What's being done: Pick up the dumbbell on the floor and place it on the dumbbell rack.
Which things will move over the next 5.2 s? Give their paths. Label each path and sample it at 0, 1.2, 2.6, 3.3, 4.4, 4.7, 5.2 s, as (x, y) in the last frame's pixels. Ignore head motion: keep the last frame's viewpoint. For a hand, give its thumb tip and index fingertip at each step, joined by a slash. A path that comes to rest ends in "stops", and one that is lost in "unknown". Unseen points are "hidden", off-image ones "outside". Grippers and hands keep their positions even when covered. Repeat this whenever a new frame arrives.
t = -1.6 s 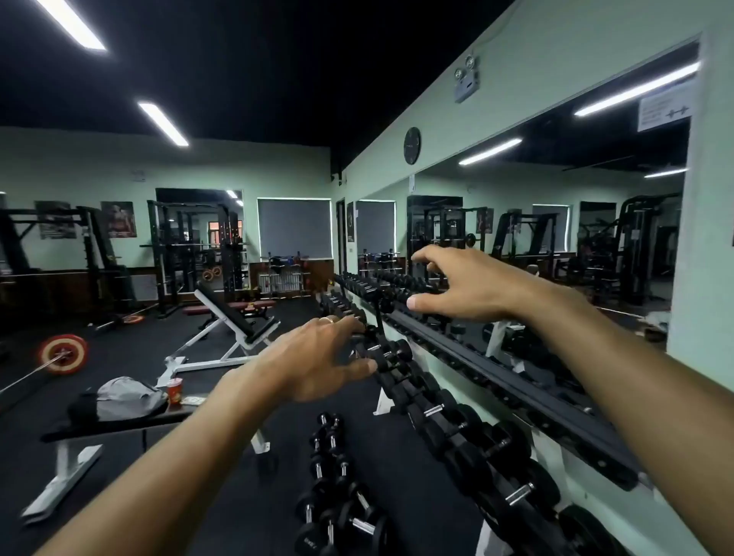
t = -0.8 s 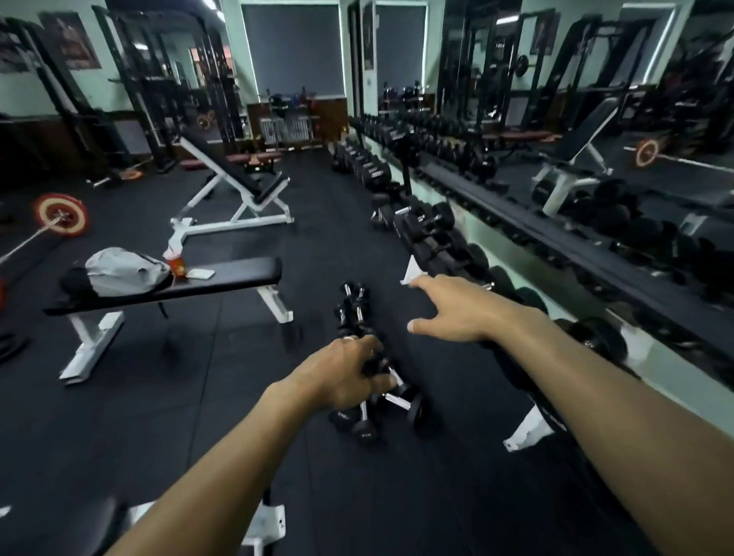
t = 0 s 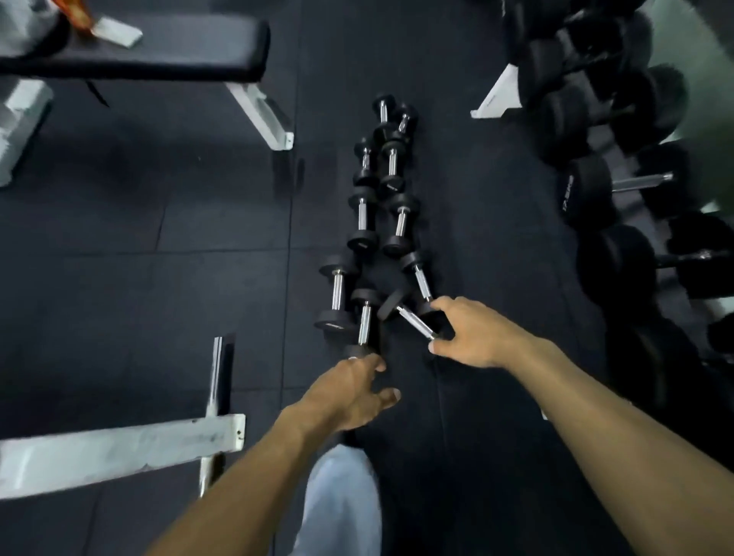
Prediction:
large black dumbbell with chrome handle: (415, 322) (415, 320) (649, 370) outside outside outside hidden
left hand: (398, 389)/(383, 364) (431, 326)/(416, 323) (639, 408)/(620, 374) outside outside outside outside
right hand: (429, 344)/(429, 302) (400, 308)/(393, 294) (676, 316)/(689, 282) unknown

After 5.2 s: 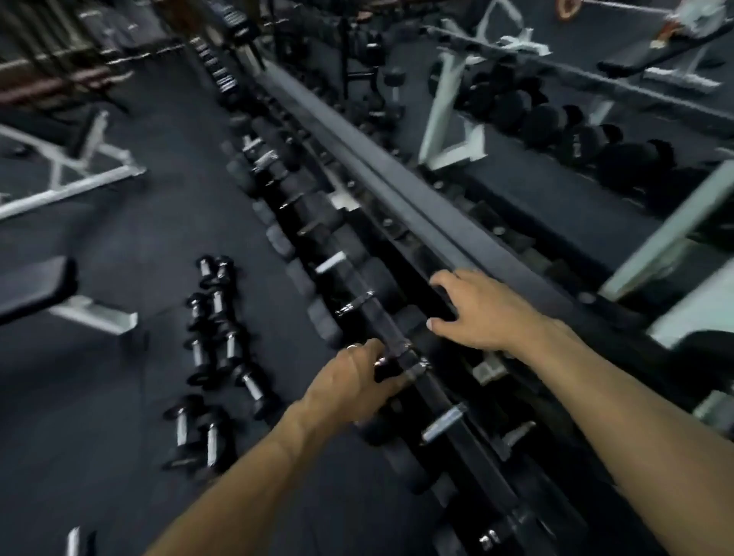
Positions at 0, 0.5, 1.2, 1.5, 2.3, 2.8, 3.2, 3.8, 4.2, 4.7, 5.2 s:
medium black dumbbell with chrome handle: (213, 445) (213, 445) (213, 445) (213, 445) (215, 446) (217, 430) (188, 378) (297, 314) (479, 325) (552, 307) (552, 299)
left hand: (403, 375)/(385, 352) (192, 416)/(185, 402) (191, 420)/(188, 425) (201, 451)/(197, 455) (222, 463)/(217, 454) (224, 452)/(222, 439) (191, 408)/(198, 389) (295, 357)/(299, 333) (466, 370)/(466, 347) (538, 343)/(539, 322) (542, 327)/(536, 319)
right hand: (423, 320)/(429, 276) (180, 366)/(187, 335) (180, 394)/(181, 383) (200, 419)/(196, 406) (209, 429)/(208, 419) (213, 410)/(213, 398) (187, 353)/(189, 338) (309, 283)/(313, 258) (500, 288)/(503, 264) (577, 274)/(583, 252) (571, 271)/(585, 243)

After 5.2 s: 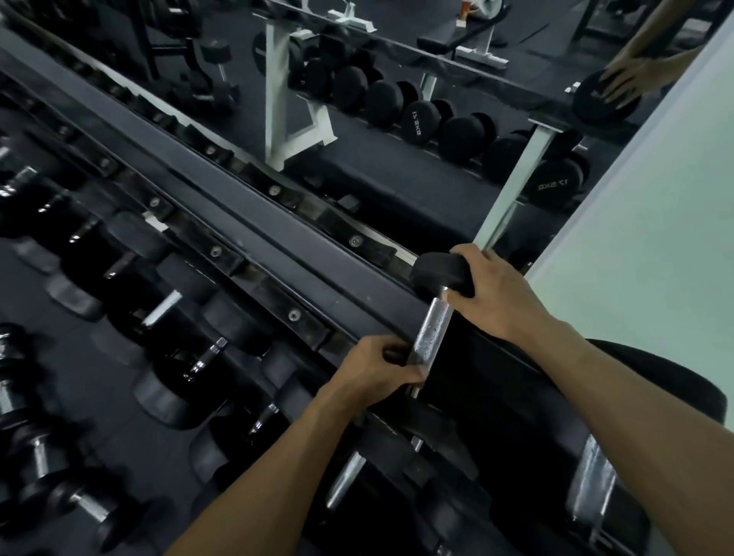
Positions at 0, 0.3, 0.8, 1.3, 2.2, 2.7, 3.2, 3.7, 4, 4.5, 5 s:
medium black dumbbell with chrome handle: (430, 335) (416, 345) stops
large black dumbbell with chrome handle: outside outside outside outside outside outside outside outside outside (76, 395) (303, 256)
left hand: (426, 372)/(418, 357) (364, 362)/(352, 350) (22, 526)/(12, 492) outside outside outside outside outside outside (99, 440)/(105, 385) (301, 299)/(307, 256)
right hand: (442, 293)/(449, 254) (364, 283)/(374, 230) (1, 439)/(15, 376) outside outside outside outside outside outside (83, 342)/(71, 307) (320, 218)/(319, 189)

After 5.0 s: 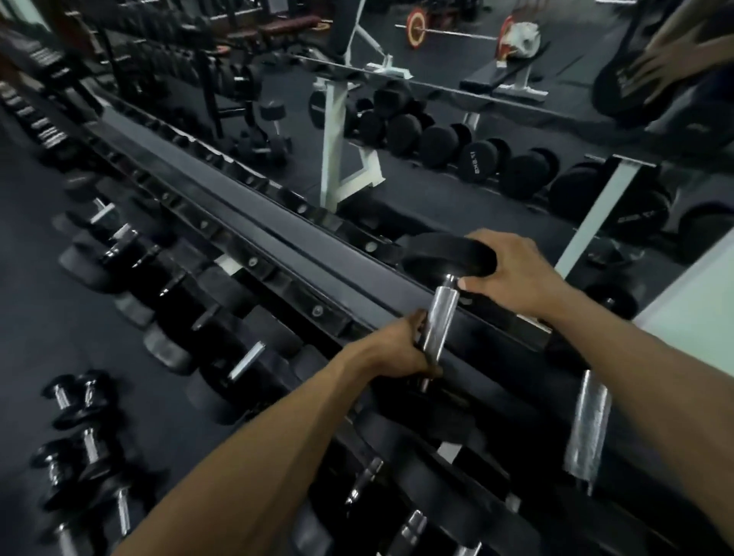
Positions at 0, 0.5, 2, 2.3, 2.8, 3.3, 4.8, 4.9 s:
large black dumbbell with chrome handle: (438, 327) (439, 322) hidden hidden hidden hidden hidden (390, 309)
black dumbbell with chrome handle: outside outside outside outside outside outside (73, 372) (140, 332)
left hand: (437, 372)/(431, 322) (431, 360)/(435, 322) outside outside outside outside (95, 403)/(91, 365) (155, 368)/(154, 329)
right hand: (458, 287)/(455, 256) (458, 285)/(459, 256) outside outside/(72, 543) outside/(139, 551) outside/(146, 546) (54, 331)/(48, 288) (123, 298)/(122, 260)

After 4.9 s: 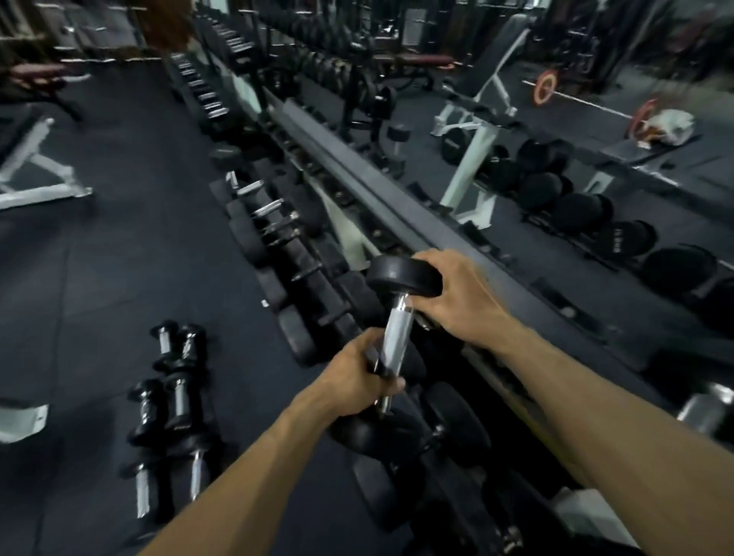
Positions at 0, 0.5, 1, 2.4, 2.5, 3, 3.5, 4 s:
black dumbbell with chrome handle: (396, 342) (550, 313) (552, 315) hidden hidden hidden hidden hidden
left hand: (403, 383)/(396, 340) (550, 345)/(539, 315) (549, 340)/(539, 315) (221, 408)/(213, 386) (172, 438)/(167, 415) (122, 468)/(118, 461) (186, 470)/(183, 470) (209, 484)/(199, 466)
right hand: (399, 306)/(403, 268) (563, 286)/(566, 262) (568, 290)/(576, 270) (243, 343)/(247, 306) (197, 363)/(203, 325) (141, 409)/(140, 380) (190, 439)/(188, 417) (196, 454)/(195, 438)

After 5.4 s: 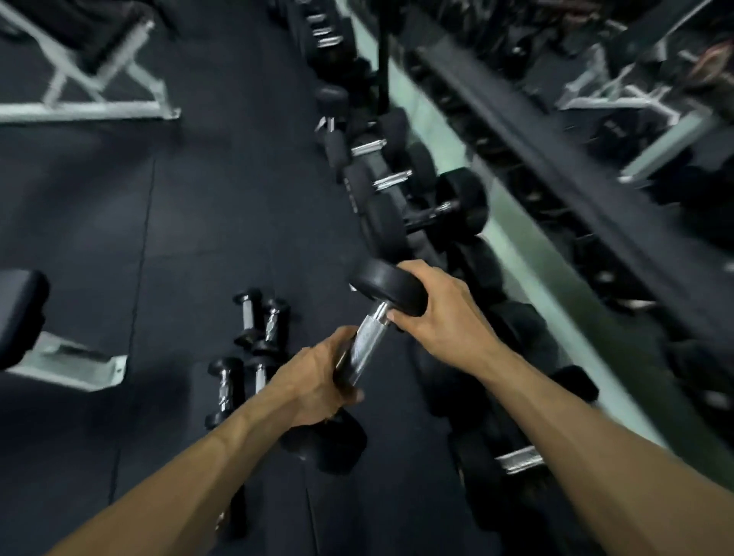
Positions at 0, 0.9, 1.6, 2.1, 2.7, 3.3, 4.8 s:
black dumbbell with chrome handle: (365, 350) outside outside outside hidden hidden hidden
black 5 kg dumbbell with chrome handle: (227, 514) (227, 514) (227, 514) (227, 514) (227, 514) (227, 514) (224, 484)
left hand: (362, 393)/(368, 333) outside outside outside (464, 355)/(436, 322) (205, 469)/(198, 450) (234, 508)/(222, 488)
right hand: (386, 316)/(388, 272) outside outside outside (479, 281)/(473, 241) (217, 399)/(217, 367) (224, 462)/(213, 448)

